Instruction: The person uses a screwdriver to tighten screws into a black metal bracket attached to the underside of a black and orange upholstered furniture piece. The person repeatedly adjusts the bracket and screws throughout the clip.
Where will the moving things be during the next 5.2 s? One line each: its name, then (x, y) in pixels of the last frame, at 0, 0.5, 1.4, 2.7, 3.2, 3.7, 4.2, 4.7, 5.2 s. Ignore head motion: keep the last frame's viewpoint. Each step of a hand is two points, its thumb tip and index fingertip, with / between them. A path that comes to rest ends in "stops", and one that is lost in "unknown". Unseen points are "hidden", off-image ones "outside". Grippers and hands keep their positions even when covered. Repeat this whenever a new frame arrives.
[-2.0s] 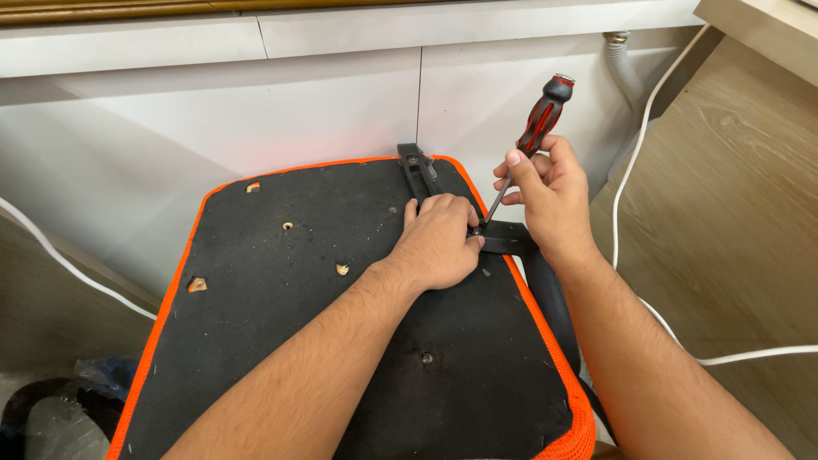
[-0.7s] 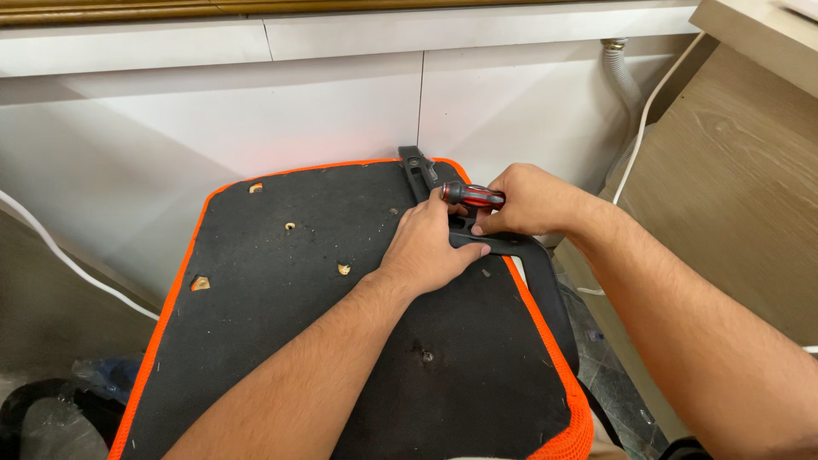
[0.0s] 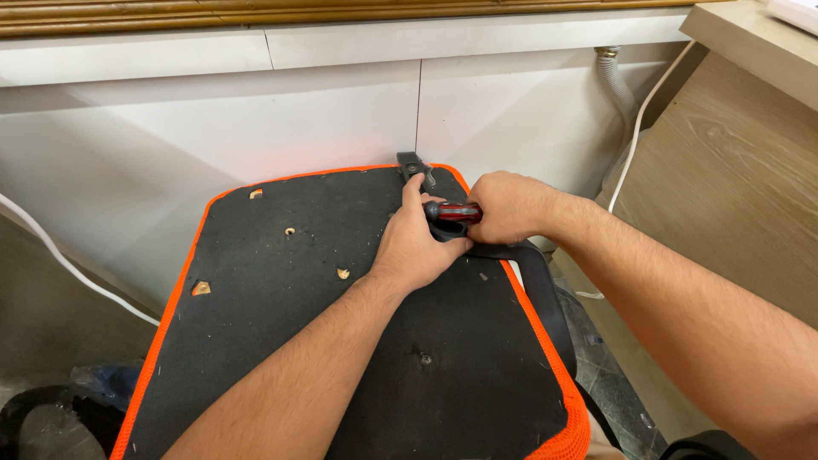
red and black screwdriver: (460, 212) (466, 203) (465, 183) (482, 166) (479, 162) (438, 147) (410, 144) stops
small dark screw: hidden hidden (452, 213) hidden (410, 250) stops
left hand: (469, 247)/(418, 173) (466, 243)/(418, 173) (456, 219)/(451, 211) (407, 228)/(406, 222) (389, 224)/(391, 216) (394, 225)/(391, 209) (400, 203)/(403, 190) (397, 195)/(399, 195) (396, 193)/(396, 195)
right hand: (478, 236)/(492, 230) (476, 233)/(490, 233) (456, 205)/(462, 210) (482, 147)/(472, 161) (476, 143)/(473, 152) (421, 142)/(429, 141) (394, 162)/(395, 144) (391, 172)/(391, 160) (393, 174)/(391, 170)

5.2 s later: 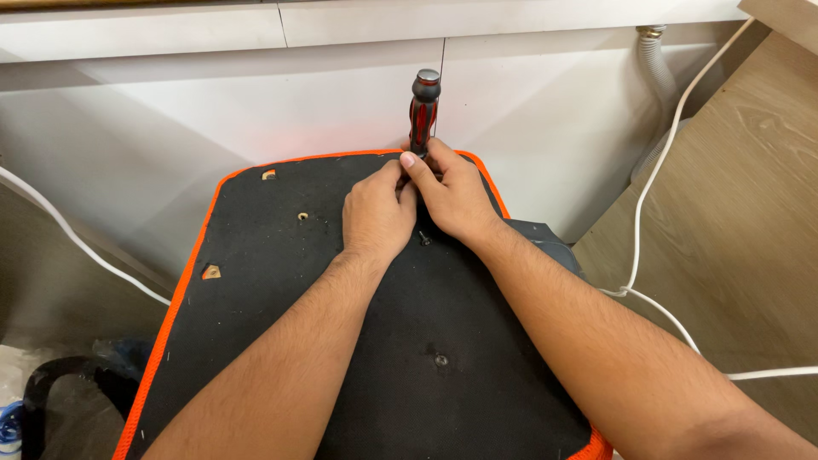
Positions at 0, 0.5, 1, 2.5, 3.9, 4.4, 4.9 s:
right hand: (408, 160)/(407, 156) (411, 158)/(407, 146) (407, 158)/(406, 149) (416, 153)/(417, 149) (413, 153)/(413, 138) (414, 155)/(410, 144) (411, 164)/(416, 154)

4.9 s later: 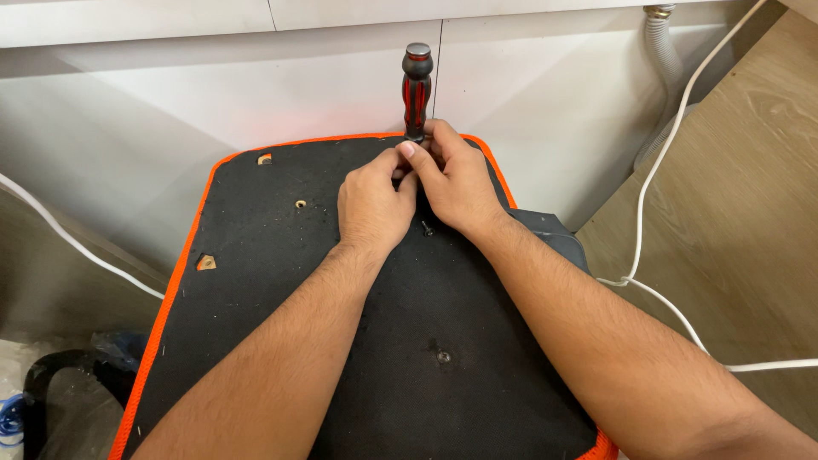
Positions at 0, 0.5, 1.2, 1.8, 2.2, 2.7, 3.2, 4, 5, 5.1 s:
red and black screwdriver: (415, 105) (434, 99) (419, 100) (422, 109) (429, 104) (412, 104) (434, 101) (450, 128) (408, 108) (411, 99)
left hand: (412, 169)/(410, 166) (418, 174)/(417, 166) (413, 172)/(413, 160) (413, 173)/(414, 162) (414, 170)/(414, 167) (414, 168)/(411, 166) (412, 172)/(413, 171) (420, 173)/(411, 167) (413, 179)/(411, 171) (409, 188)/(410, 173)
right hand: (410, 150)/(414, 139) (417, 137)/(415, 128) (415, 139)/(408, 137) (411, 142)/(405, 131) (416, 143)/(415, 127) (411, 147)/(412, 139) (415, 143)/(423, 132) (405, 146)/(407, 136) (409, 153)/(415, 129) (416, 148)/(415, 120)

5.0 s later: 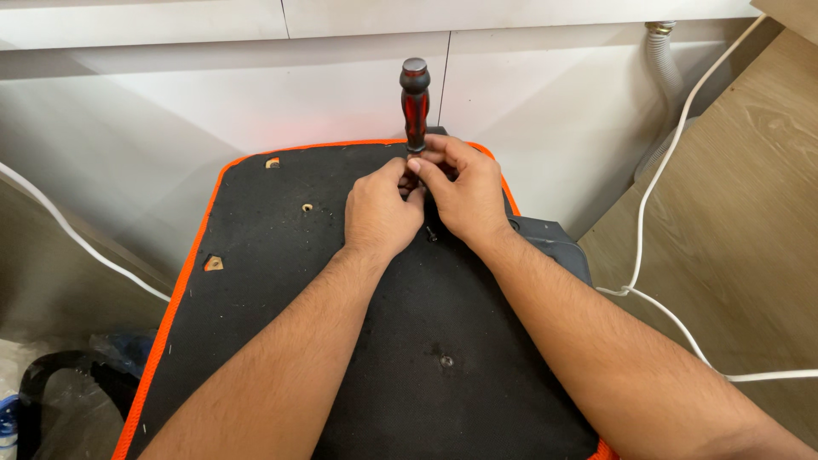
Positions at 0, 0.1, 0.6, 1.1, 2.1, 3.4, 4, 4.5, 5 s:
red and black screwdriver: (415, 119) (419, 110) (456, 101) (479, 105) (486, 127) stops
left hand: (419, 188)/(417, 180) (414, 197)/(416, 182) (413, 201)/(416, 185) (410, 193)/(415, 187) (418, 202)/(412, 190) (426, 209)/(401, 186) (424, 206)/(404, 178) (418, 208)/(405, 183) (417, 224)/(400, 187)
right hand: (416, 162)/(422, 139) (423, 157)/(422, 130) (438, 154)/(448, 121) (453, 149)/(467, 124) (445, 162)/(470, 129) (447, 155)/(472, 130) stops

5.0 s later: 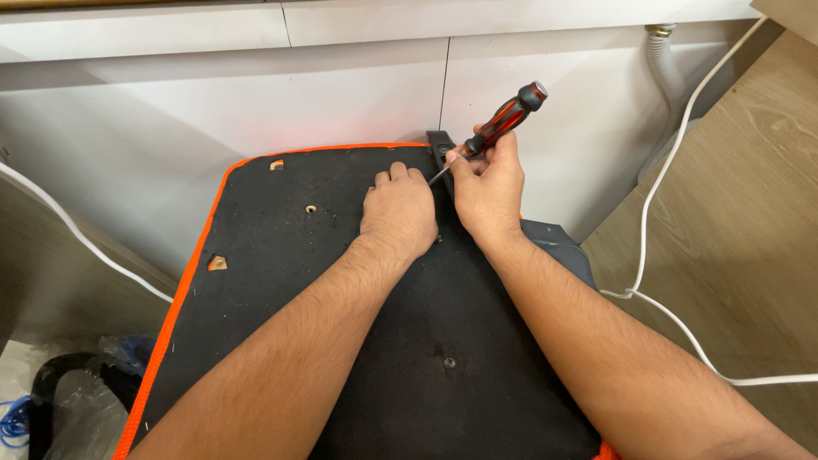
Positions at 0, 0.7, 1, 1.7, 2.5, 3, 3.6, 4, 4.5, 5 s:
red and black screwdriver: (495, 128) (487, 130) (486, 131) (508, 134) (510, 131) (465, 135) (466, 140) (419, 150) (447, 132) (461, 124)
left hand: (423, 226)/(405, 189) (425, 194)/(410, 185) (429, 184)/(423, 187) (420, 182)/(412, 186) (412, 178)/(404, 173) (412, 184)/(408, 179) (408, 188)/(409, 176) (407, 187)/(409, 182) (415, 186)/(412, 182) (424, 191)/(422, 181)
right hand: (453, 155)/(477, 130) (448, 159)/(471, 136) (450, 148)/(464, 136) (481, 132)/(485, 126) (481, 133)/(489, 121) (440, 149)/(448, 143) (438, 156)/(445, 155) (409, 178)/(429, 178) (424, 158)/(432, 144) (433, 152)/(452, 153)

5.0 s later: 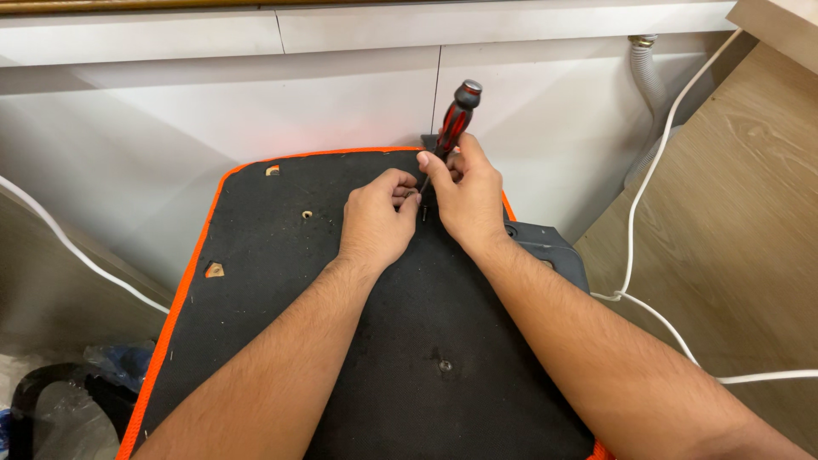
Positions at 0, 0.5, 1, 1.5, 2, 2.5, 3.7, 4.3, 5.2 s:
red and black screwdriver: (451, 130) (441, 137) (458, 135) (463, 136) (463, 140) (464, 141) (455, 135) (453, 134) (464, 132)
right hand: (424, 158)/(442, 159) (418, 164)/(430, 148) (432, 156)/(448, 150) (436, 154)/(454, 143) (439, 152)/(453, 139) (437, 152)/(454, 136) (422, 157)/(441, 146) (424, 156)/(442, 153) (438, 151)/(444, 135)

